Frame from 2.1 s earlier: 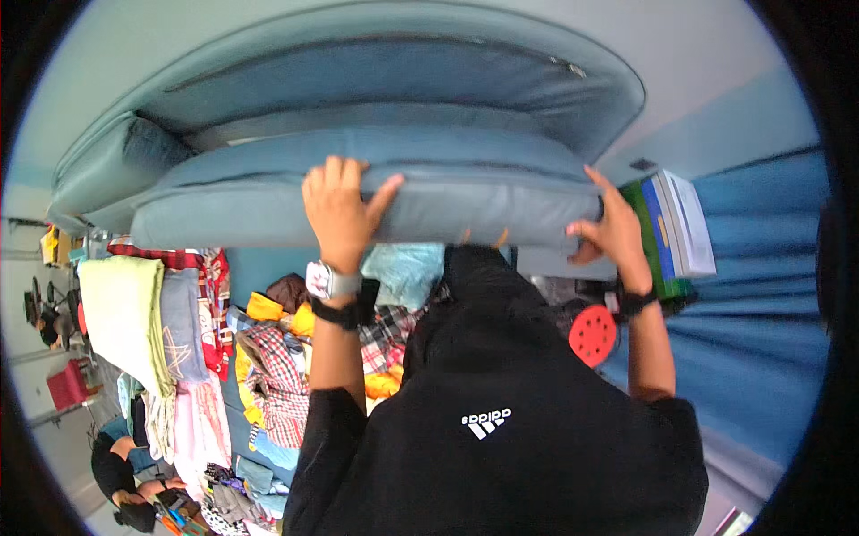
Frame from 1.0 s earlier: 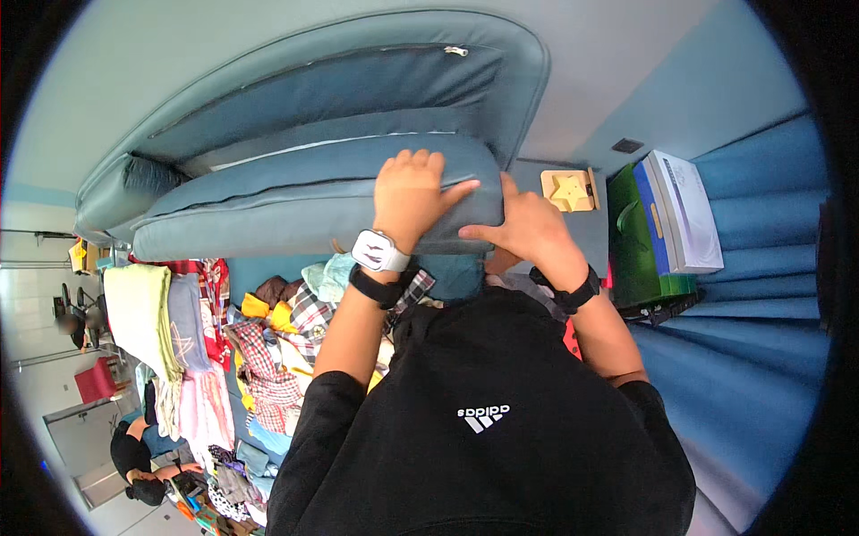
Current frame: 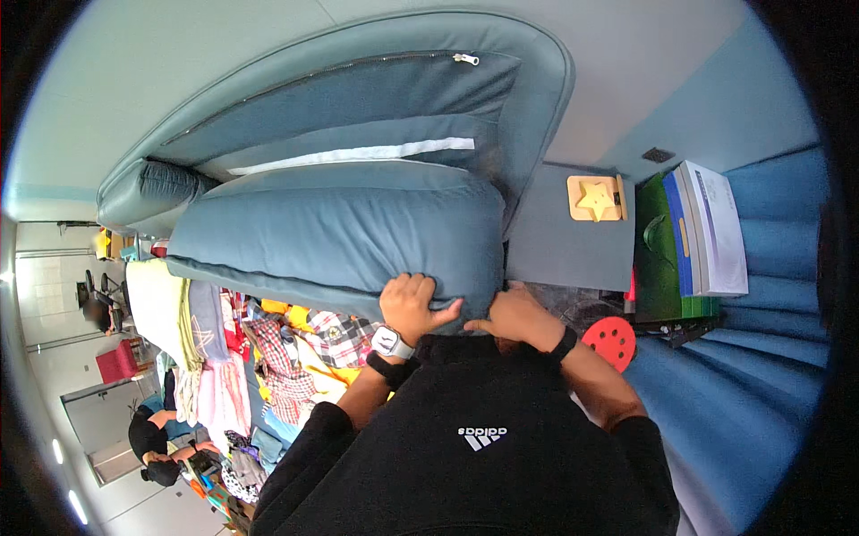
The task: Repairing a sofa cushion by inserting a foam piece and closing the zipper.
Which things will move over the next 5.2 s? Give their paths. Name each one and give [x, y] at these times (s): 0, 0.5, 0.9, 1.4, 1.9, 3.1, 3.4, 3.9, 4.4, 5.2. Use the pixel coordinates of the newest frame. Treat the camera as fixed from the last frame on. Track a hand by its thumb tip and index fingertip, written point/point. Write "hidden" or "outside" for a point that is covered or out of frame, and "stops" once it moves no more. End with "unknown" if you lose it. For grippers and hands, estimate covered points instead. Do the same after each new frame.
large blue padded cushion: [349, 239] [345, 238] [330, 238] [300, 237] [294, 218] [290, 241] [296, 243] [283, 297] [326, 321] [381, 322]
brown cloth: [507, 344] [508, 337] [509, 331] [537, 307] [535, 287] [539, 303] [553, 302] [580, 346] [569, 351] [540, 358]
left hand: [458, 296]/[426, 295] [455, 310]/[435, 312] [452, 289]/[434, 283] [183, 239]/[177, 227] [169, 203]/[175, 224] [187, 263]/[200, 276] [203, 286]/[215, 295] [194, 337]/[208, 345] [216, 344]/[214, 338] [415, 357]/[373, 364]
right hand: [467, 328]/[498, 316] [470, 335]/[495, 320] [485, 321]/[509, 306] [511, 277]/[556, 281] [520, 251]/[556, 261] [539, 275]/[565, 282] [558, 276]/[577, 282] [574, 325]/[597, 325] [534, 326]/[578, 315] [505, 366]/[533, 335]

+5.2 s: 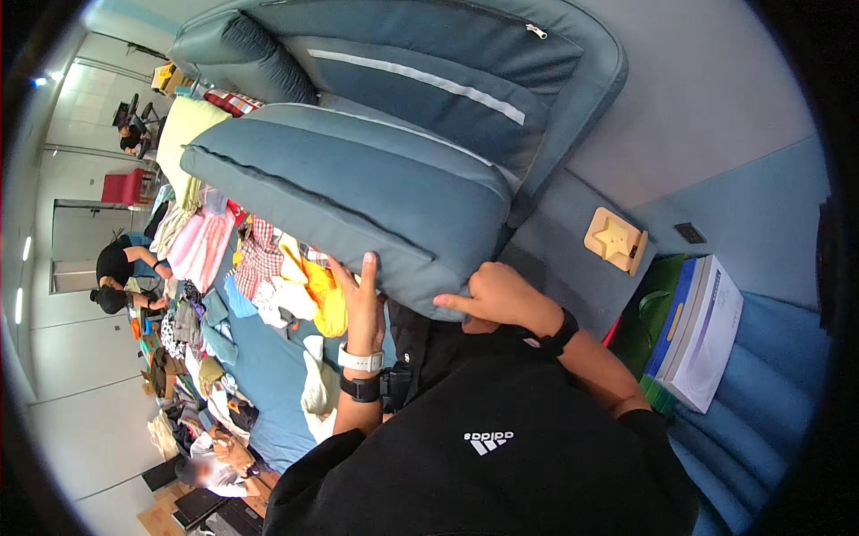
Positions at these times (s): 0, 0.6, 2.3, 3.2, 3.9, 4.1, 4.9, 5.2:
large blue padded cushion: [356, 201] [353, 220] [363, 217] [355, 229] [354, 220] stops
brown cloth: [479, 324] [506, 329] [475, 324] [395, 328] [408, 269] [411, 172] [432, 164] [419, 182]
left hand: [369, 257]/[335, 252] [338, 298]/[326, 285] [338, 330]/[369, 309] [314, 351]/[307, 343] unknown
right hand: [442, 309]/[485, 302] [497, 316]/[495, 314] [467, 301]/[450, 255] [372, 334]/[355, 318] [393, 252]/[395, 252] [404, 168]/[405, 169] [424, 168]/[429, 151] [415, 210]/[421, 183]

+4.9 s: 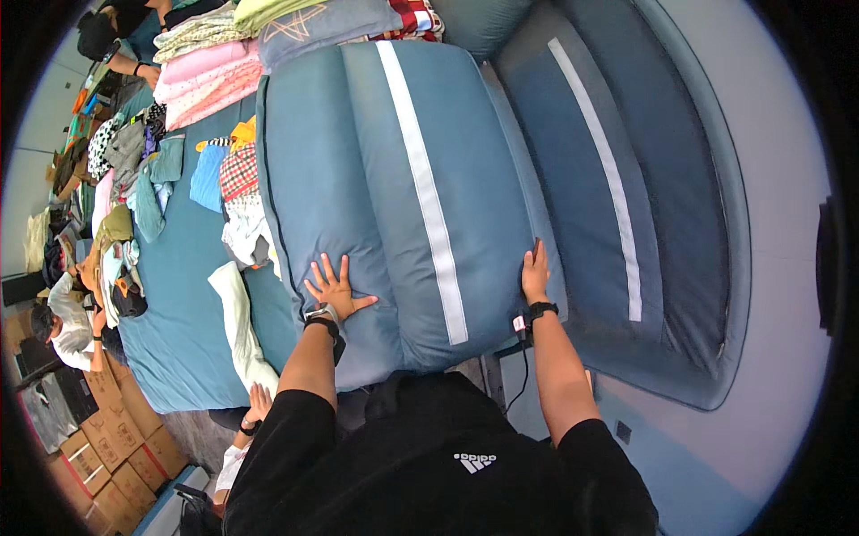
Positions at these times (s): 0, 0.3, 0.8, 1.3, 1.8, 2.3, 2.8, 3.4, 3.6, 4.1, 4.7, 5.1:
brown cloth: [536, 255] [523, 271] [472, 237] [377, 99] [354, 56] [368, 144] [408, 284] [372, 66] [366, 48] [279, 73] [283, 78] [281, 154]
right hand: [529, 253]/[541, 240] [499, 290]/[522, 271] [461, 264]/[472, 237] [373, 119]/[365, 101] [352, 69]/[349, 59] [354, 173]/[354, 148] [416, 313]/[403, 290] [377, 86]/[373, 68] [361, 56]/[362, 45] [276, 79]/[271, 81] [291, 87]/[285, 85] [298, 166]/[278, 162]

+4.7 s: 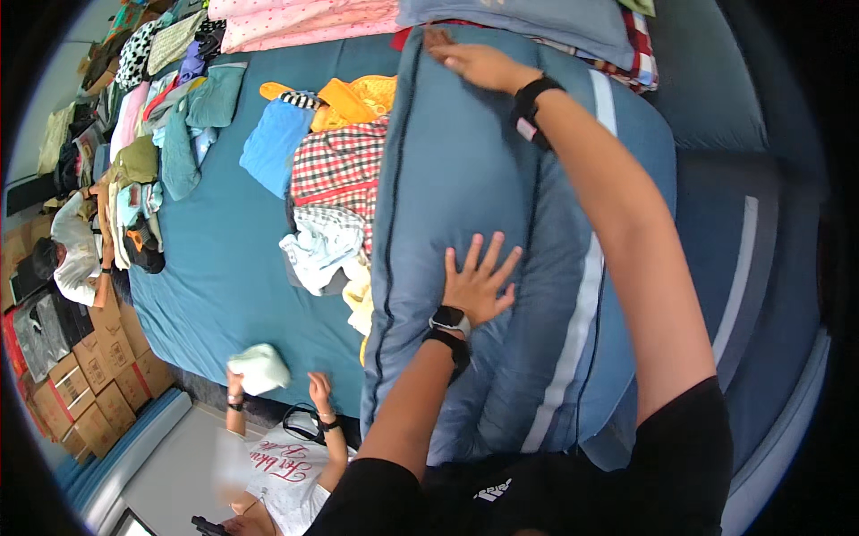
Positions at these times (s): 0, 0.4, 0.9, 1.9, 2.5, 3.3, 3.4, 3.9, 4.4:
brown cloth: [438, 43] [419, 192] [464, 149] [565, 406] [562, 402] [623, 146] [621, 126] [628, 138] [568, 405]
left hand: [508, 287]/[518, 252] [507, 291]/[509, 254] [403, 379]/[353, 358] unknown
right hand: [447, 64]/[435, 53] [441, 222]/[411, 203] [477, 187]/[461, 153] [558, 436]/[556, 426] [541, 416]/[566, 396] [610, 152]/[623, 131] [610, 130]/[621, 111] [615, 154]/[616, 132] [557, 422]/[561, 410]

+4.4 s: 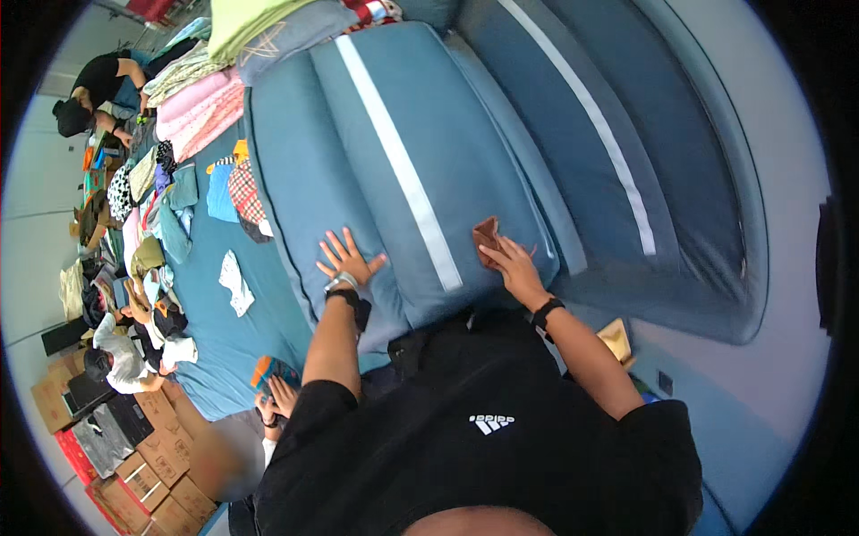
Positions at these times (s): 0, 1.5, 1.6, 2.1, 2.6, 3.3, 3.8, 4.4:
large blue padded cushion: [389, 181] [377, 180] [381, 174] [381, 166] [378, 169] [385, 170] [389, 165] [398, 165]
brown cloth: [489, 241] [548, 237] [541, 209] [456, 98] [451, 81] [537, 268] [600, 354] [614, 341]
left hand: [384, 259]/[342, 231] [404, 171]/[405, 212] [409, 174]/[407, 215] [425, 187]/[417, 223] [427, 192]/[419, 227] [414, 188]/[411, 218] [474, 253]/[463, 228] [606, 316]/[608, 308]
right hand: [496, 265]/[483, 248] [541, 241]/[545, 223] [544, 221]/[551, 209] [439, 115]/[452, 95] [434, 98]/[451, 80] [543, 288]/[538, 278] [598, 350]/[600, 344] [619, 369]/[626, 352]

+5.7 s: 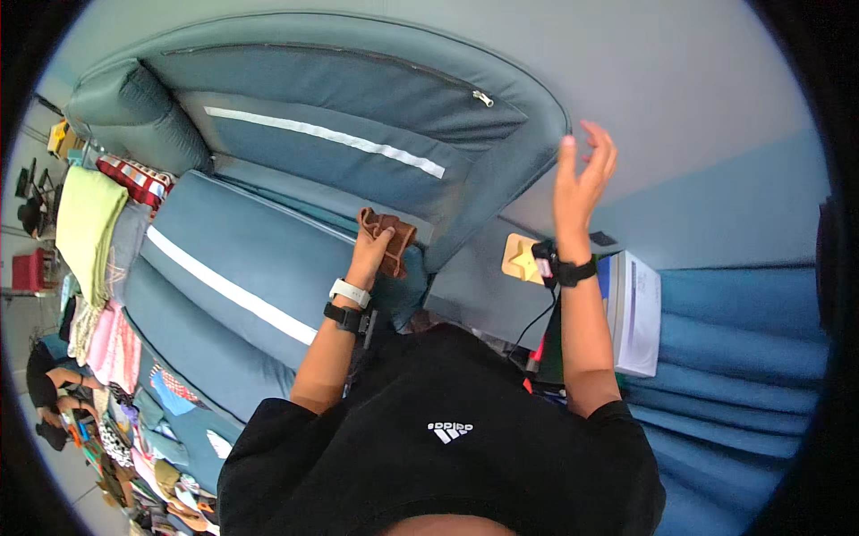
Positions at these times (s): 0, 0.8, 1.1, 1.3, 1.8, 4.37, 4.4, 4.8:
brown cloth: [388, 239] [516, 163] [471, 211] [503, 156] [459, 233] [456, 186] [447, 189] [405, 137]
left hand: [391, 228]/[387, 218] [513, 175]/[505, 157] [468, 221]/[461, 213] [508, 168]/[507, 151] [463, 231]/[462, 213] [456, 173]/[453, 162] [448, 179]/[443, 168] [409, 130]/[398, 128]
right hand: [572, 140]/[585, 126] [589, 120]/[572, 109] [586, 120]/[569, 109] [585, 121]/[569, 106] [582, 123]/[565, 109] stops

